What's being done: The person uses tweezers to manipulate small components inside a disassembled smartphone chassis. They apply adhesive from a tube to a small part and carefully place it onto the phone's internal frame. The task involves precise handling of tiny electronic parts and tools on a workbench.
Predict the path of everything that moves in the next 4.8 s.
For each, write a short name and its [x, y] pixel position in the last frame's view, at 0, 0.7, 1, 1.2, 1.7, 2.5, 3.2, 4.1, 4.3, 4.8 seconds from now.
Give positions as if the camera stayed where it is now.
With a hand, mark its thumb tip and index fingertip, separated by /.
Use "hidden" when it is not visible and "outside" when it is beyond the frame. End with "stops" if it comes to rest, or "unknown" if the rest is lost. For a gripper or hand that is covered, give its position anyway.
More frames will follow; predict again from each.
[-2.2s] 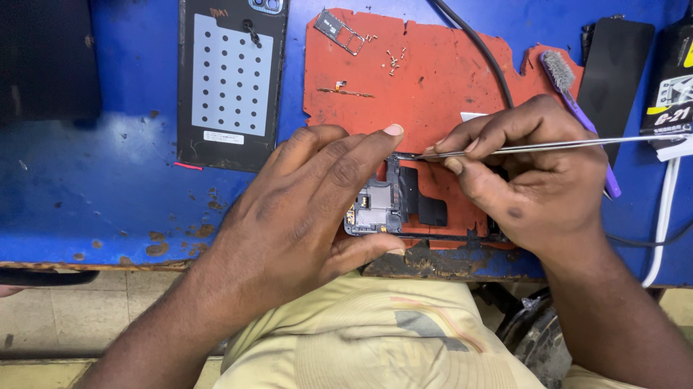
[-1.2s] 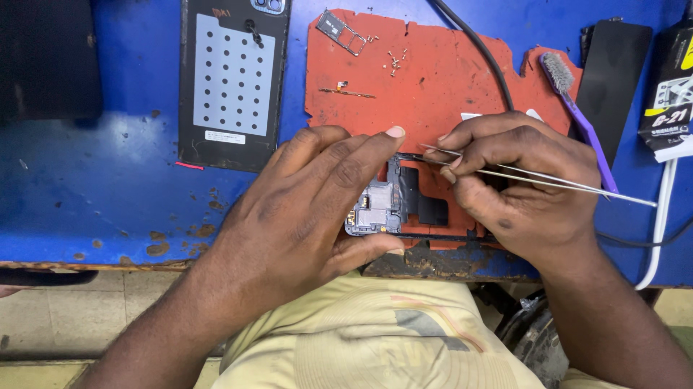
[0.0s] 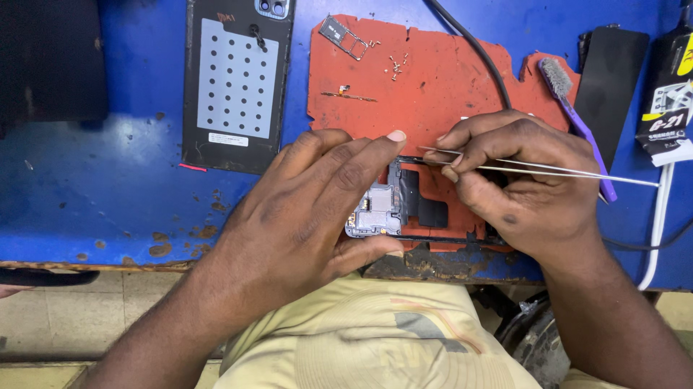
long steel tweezers: [539, 170] [543, 170] [545, 170] [542, 169] [573, 171] [506, 308] [518, 317] [526, 195] stops
left hand: [401, 259]/[395, 131] [401, 258]/[393, 132] [400, 257]/[394, 132] [399, 257]/[395, 133] [395, 258]/[393, 139] [374, 282]/[382, 255] [363, 292]/[368, 272] [380, 250]/[384, 167] stops
right hand: [461, 171]/[466, 163] [463, 169]/[467, 160] [463, 169]/[468, 160] [462, 169]/[467, 160] [482, 170]/[498, 155] [425, 318]/[446, 303] [440, 309]/[460, 303] [448, 177]/[467, 168] stops

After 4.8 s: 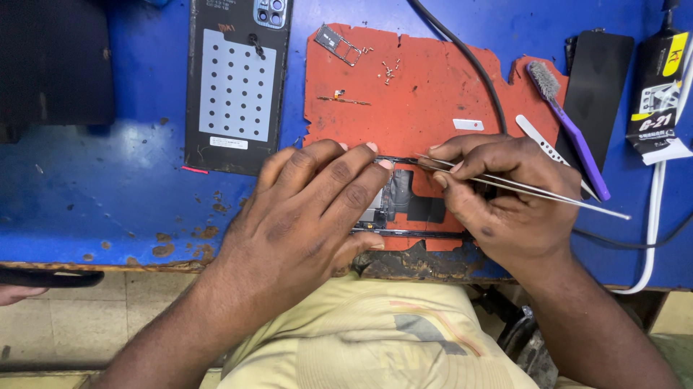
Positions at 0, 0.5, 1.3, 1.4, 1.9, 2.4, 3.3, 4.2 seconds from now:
long steel tweezers: [523, 189] [537, 202] [520, 190] [522, 191] [518, 196] [520, 197] [521, 195] [529, 184]
left hand: [377, 249]/[383, 166] [388, 251]/[378, 168] [395, 251]/[381, 158] stops
right hand: [445, 175]/[464, 169] [455, 177]/[464, 170] [450, 179]/[448, 172] [455, 182]/[452, 172] [453, 184]/[456, 175] [454, 183]/[454, 176] [452, 178]/[452, 172] [457, 172]/[458, 168]

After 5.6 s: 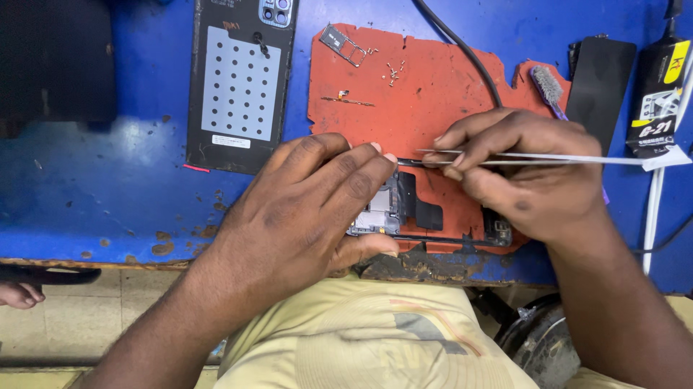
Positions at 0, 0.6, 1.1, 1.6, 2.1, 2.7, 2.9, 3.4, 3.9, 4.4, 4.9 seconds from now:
long steel tweezers: [536, 159] [534, 162] [533, 163] [533, 165] [532, 169] [534, 162] [564, 163] [561, 130] [353, 186] [554, 212] [484, 217]
black phone chassis frame: [424, 200] [423, 200] [422, 200] [423, 201] [423, 201] [423, 202] [417, 202] [419, 238] [419, 238] [419, 238] [415, 217]
thin flex cable strip with gold connector: [348, 100] [348, 100] [348, 100] [348, 100] [348, 100] [348, 100] [348, 100] [348, 100] [398, 142] [445, 181] [413, 180]
left hand: [392, 256]/[386, 163] [389, 260]/[385, 161] [390, 259]/[386, 161] [390, 259]/[385, 162] [392, 258]/[384, 161] [391, 262]/[386, 164] [382, 260]/[383, 167] outside/[356, 309] outside outside/[328, 300] [377, 245]/[379, 187]
right hand: [464, 166]/[468, 156] [463, 166]/[471, 160] [462, 167]/[469, 161] [461, 168]/[466, 164] [459, 171]/[465, 165] [463, 170]/[468, 161] [482, 169]/[500, 160] [493, 143]/[487, 135] [368, 197]/[377, 171] [479, 196]/[478, 176] [469, 209]/[444, 174]

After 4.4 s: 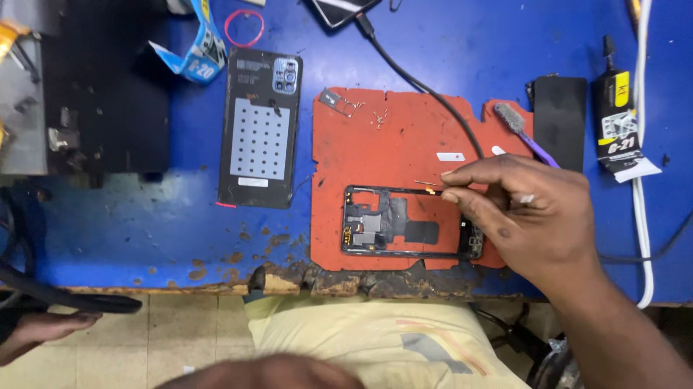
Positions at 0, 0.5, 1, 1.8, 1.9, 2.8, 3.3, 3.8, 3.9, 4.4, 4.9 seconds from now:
long steel tweezers: [518, 200] [466, 211] [443, 226] [434, 235] [428, 237] [422, 239] [425, 233] [423, 236] [423, 234] [416, 240] [423, 234]
black phone chassis frame: [413, 221] [408, 213] [402, 212] [399, 215] stops
thin flex cable strip with gold connector: [433, 187] [408, 190] [394, 192] stops
left hand: [340, 330]/[335, 254] [379, 240]/[377, 191] [383, 245]/[378, 193] [383, 247]/[376, 196] [382, 245]/[378, 194] [378, 244]/[375, 187] [380, 244]/[376, 188] [381, 241]/[373, 190] [380, 241]/[371, 192] [380, 243]/[372, 190] [375, 241]/[378, 187]
right hand: [458, 193]/[455, 177] [454, 207]/[429, 178] [421, 198]/[411, 182] [417, 202]/[406, 181] [416, 208]/[404, 185] [418, 212]/[402, 185] [413, 211]/[402, 183] [414, 210]/[404, 186] [415, 211]/[403, 187] [421, 217]/[398, 184] [421, 207]/[398, 182]

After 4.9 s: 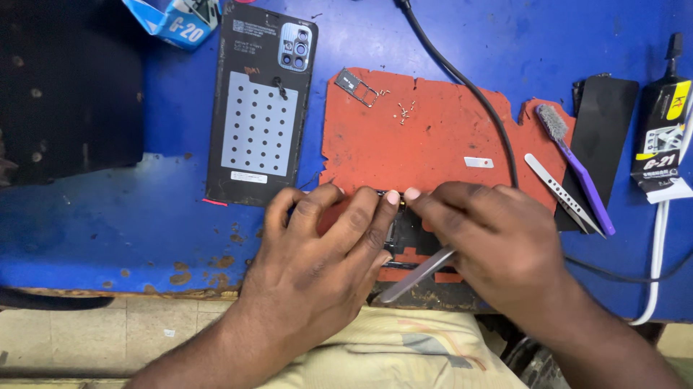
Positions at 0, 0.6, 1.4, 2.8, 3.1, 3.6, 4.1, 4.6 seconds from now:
long steel tweezers: [437, 259] [469, 227] [465, 259] [554, 218] [547, 227] [544, 232] [543, 231] [542, 223]
black phone chassis frame: [408, 230] [416, 230] [417, 230] [429, 231] stops
thin flex cable strip with gold connector: [401, 198] [410, 197] [410, 198] [424, 199] stops
left hand: [380, 261]/[389, 200] [381, 260]/[389, 200] [380, 259]/[388, 202] [379, 251]/[409, 207] stops
right hand: [437, 223]/[414, 194] [441, 202]/[442, 186] [444, 219]/[435, 202] [473, 212]/[479, 200] [468, 211]/[469, 209] [456, 205]/[464, 205] stops

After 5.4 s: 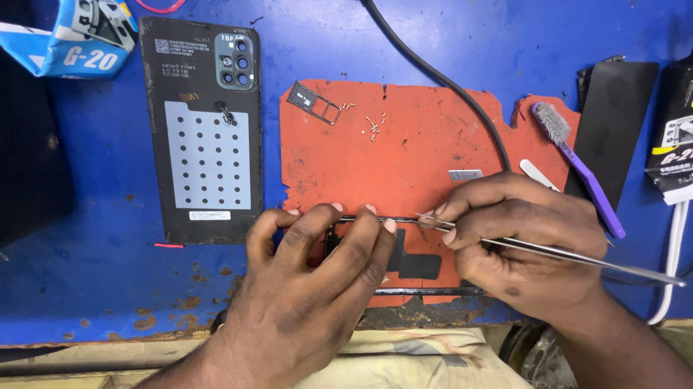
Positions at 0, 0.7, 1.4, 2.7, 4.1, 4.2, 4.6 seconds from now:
long steel tweezers: [547, 251] [545, 250] [541, 228] [571, 223] [467, 265] [445, 261] [413, 271]
black phone chassis frame: [409, 255] [409, 255] [409, 258] [409, 257] [403, 258] [401, 260] [394, 266]
thin flex cable strip with gold connector: [403, 219] [403, 219] [403, 221] [402, 221] [393, 220] [392, 222] [389, 225]
left hand: [352, 282]/[383, 232] [356, 280]/[382, 229] [353, 283]/[381, 232] [356, 283]/[383, 233] [354, 284]/[374, 229] [357, 284]/[372, 226] [366, 288]/[372, 227]
right hand: [451, 223]/[452, 230] [450, 224]/[452, 228] [450, 229]/[448, 228] [486, 228]/[496, 222] [425, 222]/[424, 203] [414, 228]/[411, 208] [405, 238]/[408, 223]

